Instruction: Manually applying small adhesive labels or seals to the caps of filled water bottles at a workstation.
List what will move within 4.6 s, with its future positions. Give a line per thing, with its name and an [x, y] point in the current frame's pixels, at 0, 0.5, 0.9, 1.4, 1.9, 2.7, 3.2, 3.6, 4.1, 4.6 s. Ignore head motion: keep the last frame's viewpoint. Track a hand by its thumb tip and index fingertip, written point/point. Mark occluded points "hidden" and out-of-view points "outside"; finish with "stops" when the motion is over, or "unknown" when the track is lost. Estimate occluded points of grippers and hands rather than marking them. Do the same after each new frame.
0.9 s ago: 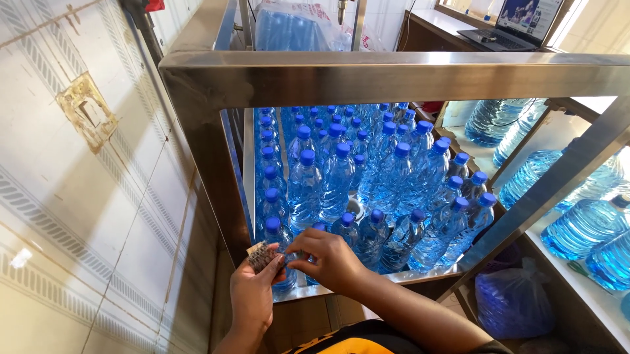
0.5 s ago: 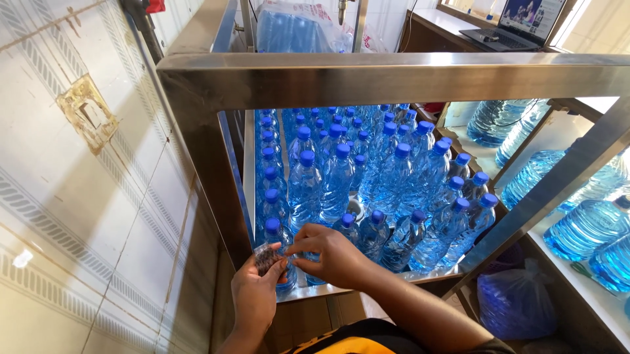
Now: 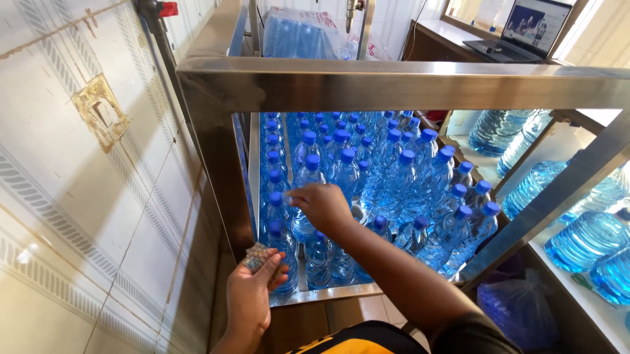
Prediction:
stack of printed cap seals: [259, 258] [270, 267] [268, 259] [285, 254] [279, 267] [254, 261] [285, 241] [322, 241] [337, 242] [308, 227]
left hand: [277, 254]/[276, 250] [271, 259]/[281, 254] [276, 251]/[277, 250] [301, 245]/[301, 244] [286, 255]/[288, 253] [253, 249]/[266, 248] [297, 236]/[301, 237] [336, 233]/[339, 232] [355, 239]/[349, 235] [326, 220]/[322, 218]
right hand: [290, 201]/[287, 197] [273, 194]/[266, 184] [286, 231]/[280, 220] [315, 241]/[318, 241] [274, 169]/[272, 170] [258, 176]/[258, 157] [302, 257]/[299, 233] [339, 243]/[333, 220] [362, 235]/[363, 227] [344, 220]/[340, 225]

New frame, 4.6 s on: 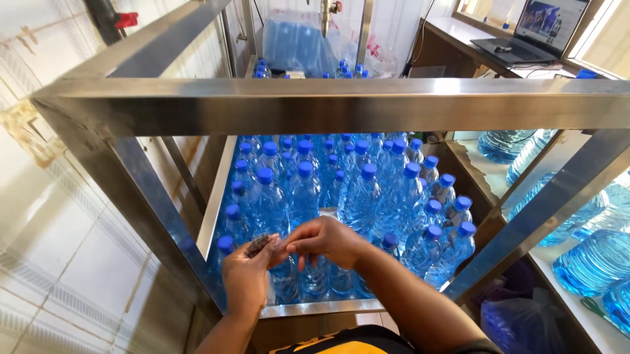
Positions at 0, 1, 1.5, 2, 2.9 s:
stack of printed cap seals: [259, 246] [246, 235] [254, 231] [269, 235] [262, 227]
clear plastic cap seal: hidden hidden [271, 219] [304, 164] hidden
left hand: [277, 239]/[276, 236] [250, 227]/[255, 224] [265, 224]/[268, 224] [267, 224]/[276, 222] [274, 222]/[277, 221]
right hand: [289, 241]/[286, 247] [259, 201]/[259, 183] [273, 219]/[272, 219] [308, 163]/[305, 162] [280, 220]/[285, 219]

